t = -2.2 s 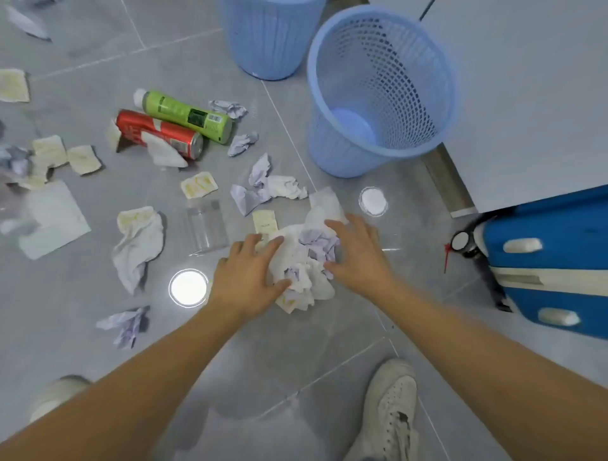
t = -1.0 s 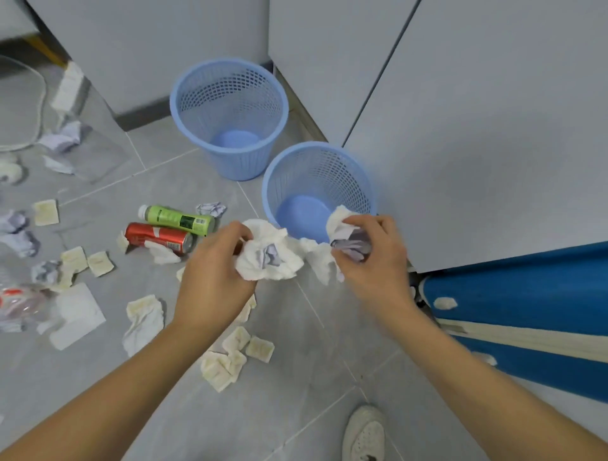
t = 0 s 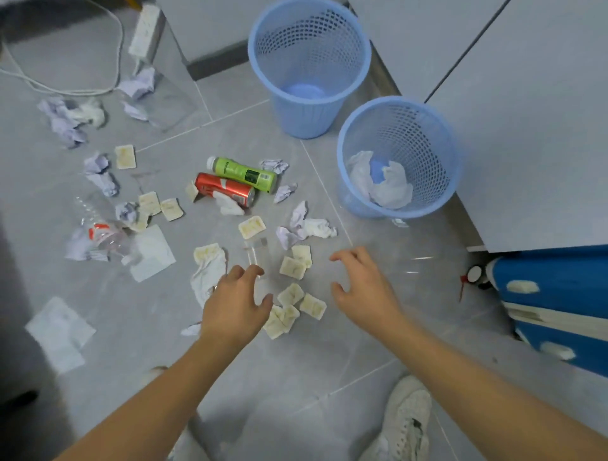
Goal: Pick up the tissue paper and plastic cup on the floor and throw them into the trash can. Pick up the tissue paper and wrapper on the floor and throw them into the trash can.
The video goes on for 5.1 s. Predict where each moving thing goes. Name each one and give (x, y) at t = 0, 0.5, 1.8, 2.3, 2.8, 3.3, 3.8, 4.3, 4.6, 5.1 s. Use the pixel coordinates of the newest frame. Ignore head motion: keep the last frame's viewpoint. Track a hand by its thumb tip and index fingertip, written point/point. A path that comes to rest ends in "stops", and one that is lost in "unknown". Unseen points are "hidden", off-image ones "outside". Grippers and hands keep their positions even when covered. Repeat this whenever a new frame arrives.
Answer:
clear plastic cup: (257, 254) (257, 254) (276, 70) (311, 64) (319, 85) stops
small crumpled white tissue: (315, 226) (315, 226) (396, 182) (388, 172) hidden hidden hidden hidden hidden hidden
long white tissue with yellow wrapper: (208, 271) (208, 271) (208, 271) (208, 271) (208, 271) (211, 266) (219, 269) (247, 243) (366, 156) hidden
paper scrap with two yellow wrappers: (295, 255) (295, 255) (295, 255) (295, 255) (295, 255) (295, 255) (293, 254) (316, 233) (427, 159) hidden
left hand: (271, 293)/(263, 272) (273, 274)/(259, 238) (304, 73)/(269, 49) (324, 78)/(314, 40) (264, 164)/(260, 151) (216, 295)/(210, 264) (215, 296)/(218, 278) (245, 249)/(249, 249) (363, 160)/(370, 158) (362, 193)/(369, 174)
right hand: (334, 283)/(331, 260) (312, 247)/(301, 215) (393, 175)/(391, 170) (383, 169)/(385, 152) (338, 230)/(326, 217) (300, 282)/(295, 238) (295, 275)/(289, 253) (322, 247)/(315, 244) (421, 174)/(417, 170) (395, 199)/(393, 185)

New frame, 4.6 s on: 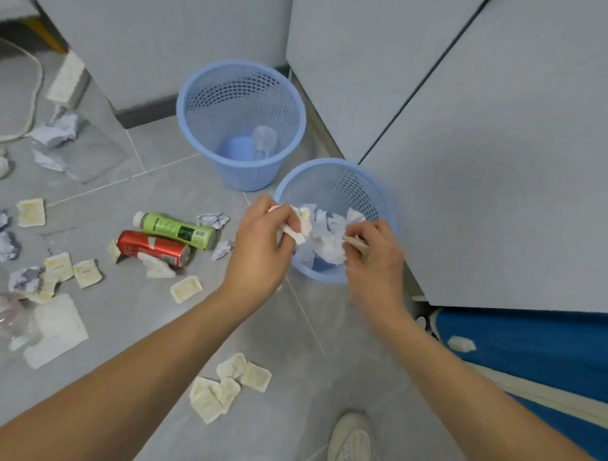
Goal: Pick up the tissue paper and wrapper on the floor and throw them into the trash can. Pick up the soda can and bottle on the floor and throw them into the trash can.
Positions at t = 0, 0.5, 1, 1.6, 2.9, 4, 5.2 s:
crumpled lavender paper: (117, 428) (117, 428) (117, 428) (134, 427) hidden hidden hidden
bunch of yellow wrappers: (226, 386) (226, 386) (226, 386) (214, 378) (312, 237) stops
red soda can: (154, 248) (154, 248) (154, 248) (154, 248) (154, 248) (171, 269) (223, 172)
green bottle with white cap: (176, 229) (176, 229) (176, 229) (176, 229) (176, 229) (182, 231) (251, 150)
left hand: (289, 235)/(295, 234) (289, 270)/(297, 247) (108, 452)/(105, 411) (127, 444)/(135, 417) (299, 245)/(271, 217) (139, 276)/(145, 254) (205, 126)/(204, 100)
right hand: (350, 246)/(345, 242) (322, 276)/(320, 261) (196, 453)/(224, 385) (204, 401)/(205, 381) (328, 245)/(335, 223) (189, 251)/(187, 234) (237, 135)/(253, 113)

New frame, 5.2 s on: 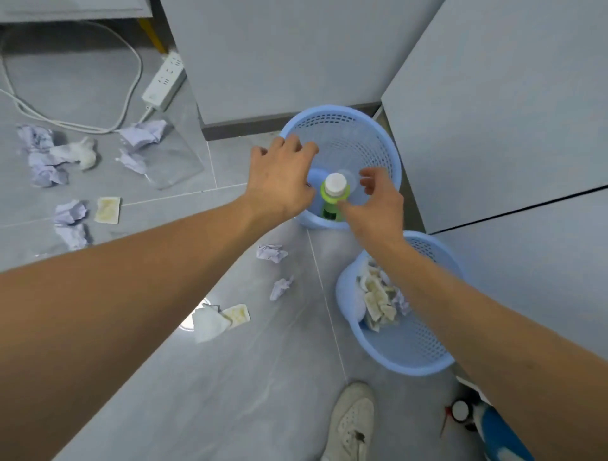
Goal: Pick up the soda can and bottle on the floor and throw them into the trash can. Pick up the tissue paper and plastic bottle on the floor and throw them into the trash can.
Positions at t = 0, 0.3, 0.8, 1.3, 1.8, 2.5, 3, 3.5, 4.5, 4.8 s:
red soda can: (289, 207) (307, 185) stops
folded white tissue with yellow wrapper: (218, 321) (218, 321) (218, 321) (235, 325) (261, 331) hidden hidden hidden hidden hidden
pair of crumpled printed paper scraps: (275, 269) (275, 269) (275, 269) (284, 286) (337, 303) hidden hidden hidden hidden hidden
left hand: (307, 183)/(311, 153) (224, 254)/(218, 231) (234, 339)/(221, 302) (238, 324)/(236, 316) (267, 319)/(256, 322) (323, 395)/(304, 353) unknown
right hand: (338, 198)/(358, 178) (289, 295)/(287, 274) (268, 301)/(255, 247) (274, 298)/(277, 286) (324, 310)/(326, 297) (387, 349)/(382, 319) outside outside outside/(25, 344) (71, 377)/(114, 330)

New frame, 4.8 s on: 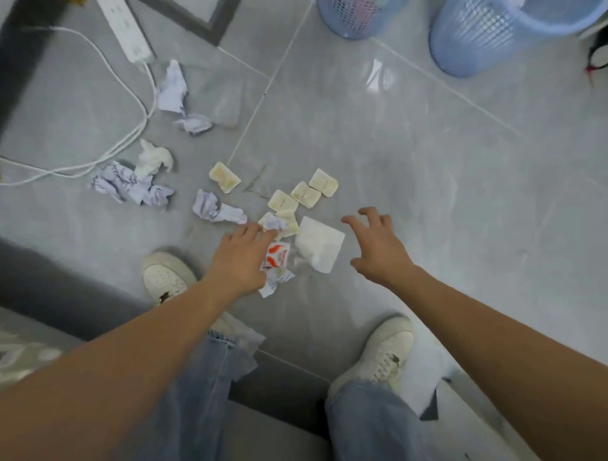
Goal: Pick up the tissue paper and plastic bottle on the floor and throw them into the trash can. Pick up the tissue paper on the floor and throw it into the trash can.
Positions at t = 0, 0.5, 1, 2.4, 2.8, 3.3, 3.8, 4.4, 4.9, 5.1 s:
clear plastic bottle with red label: (276, 256) (271, 261) (272, 230) outside stops
flat white tissue sheet: (319, 244) (319, 244) (315, 216) outside stops
twisted lavender paper with wrapper: (218, 209) (218, 209) (218, 209) (218, 209) (218, 209) (218, 209) (232, 204) (229, 186) (293, 109) outside
paper ball with yellow wrappers: (278, 222) (278, 222) (278, 222) (278, 222) (278, 222) (278, 222) (266, 224) (258, 239) (367, 150) outside
left hand: (269, 270)/(274, 228) (264, 273)/(277, 242) (273, 247)/(270, 214) outside (278, 163)/(274, 151) (270, 247)/(263, 219) (248, 216)/(243, 169) (236, 194)/(232, 187) (324, 92)/(312, 102) outside
right hand: (355, 263)/(345, 220) (329, 253)/(301, 206) (333, 228)/(328, 213) outside (347, 204)/(353, 175) (300, 252)/(310, 214) (250, 238)/(266, 206) (263, 235)/(259, 228) (374, 156)/(374, 142) outside

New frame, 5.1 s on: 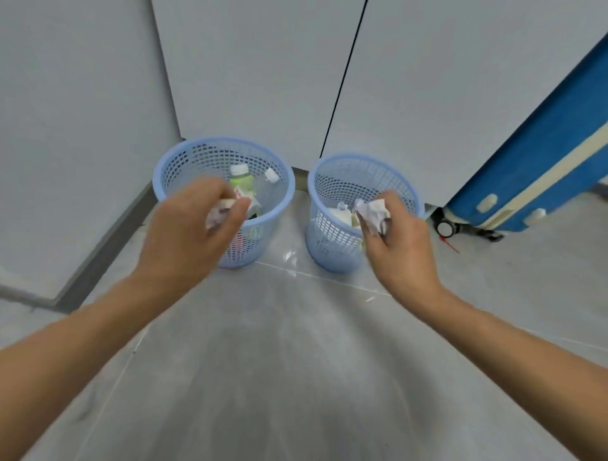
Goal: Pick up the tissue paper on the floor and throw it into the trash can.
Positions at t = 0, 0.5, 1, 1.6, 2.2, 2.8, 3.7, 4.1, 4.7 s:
twisted lavender paper with wrapper: (221, 212) (286, 158) (374, 207) hidden hidden hidden hidden hidden hidden
paper ball with yellow wrappers: (372, 215) (379, 174) (392, 191) hidden hidden hidden hidden hidden hidden
large flat white tissue: outside outside outside outside outside outside (361, 210) (361, 210) hidden
crumpled printed paper: outside outside outside outside outside outside (379, 202) hidden hidden
left hand: (241, 200)/(229, 211) (307, 146)/(295, 162) (420, 160)/(411, 169) outside outside outside (371, 178)/(364, 153) outside unknown
right hand: (363, 218)/(372, 220) (378, 180)/(381, 179) (402, 198)/(406, 181) (282, 460)/(262, 413) outside outside (383, 203)/(377, 180) (260, 259)/(229, 225) unknown

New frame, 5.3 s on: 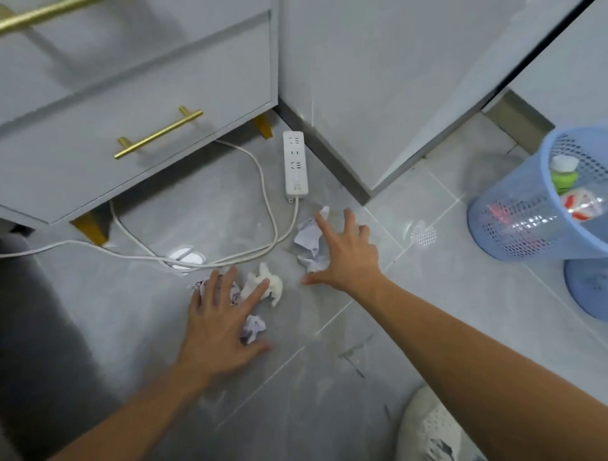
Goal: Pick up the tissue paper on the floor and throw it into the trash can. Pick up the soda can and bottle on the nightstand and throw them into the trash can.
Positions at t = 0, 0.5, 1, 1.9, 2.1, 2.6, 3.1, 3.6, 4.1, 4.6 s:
bunch of printed paper and white tissue: (247, 300) (264, 289) (294, 294) outside outside outside hidden hidden hidden hidden
lavender paper scraps with clear film: (312, 242) (319, 246) (371, 272) outside outside outside hidden hidden hidden hidden
left hand: (270, 347)/(264, 282) (272, 297)/(266, 292) (308, 295)/(298, 298) outside outside unknown
right hand: (300, 281)/(320, 212) (312, 265)/(316, 249) (372, 285)/(371, 274) outside outside unknown

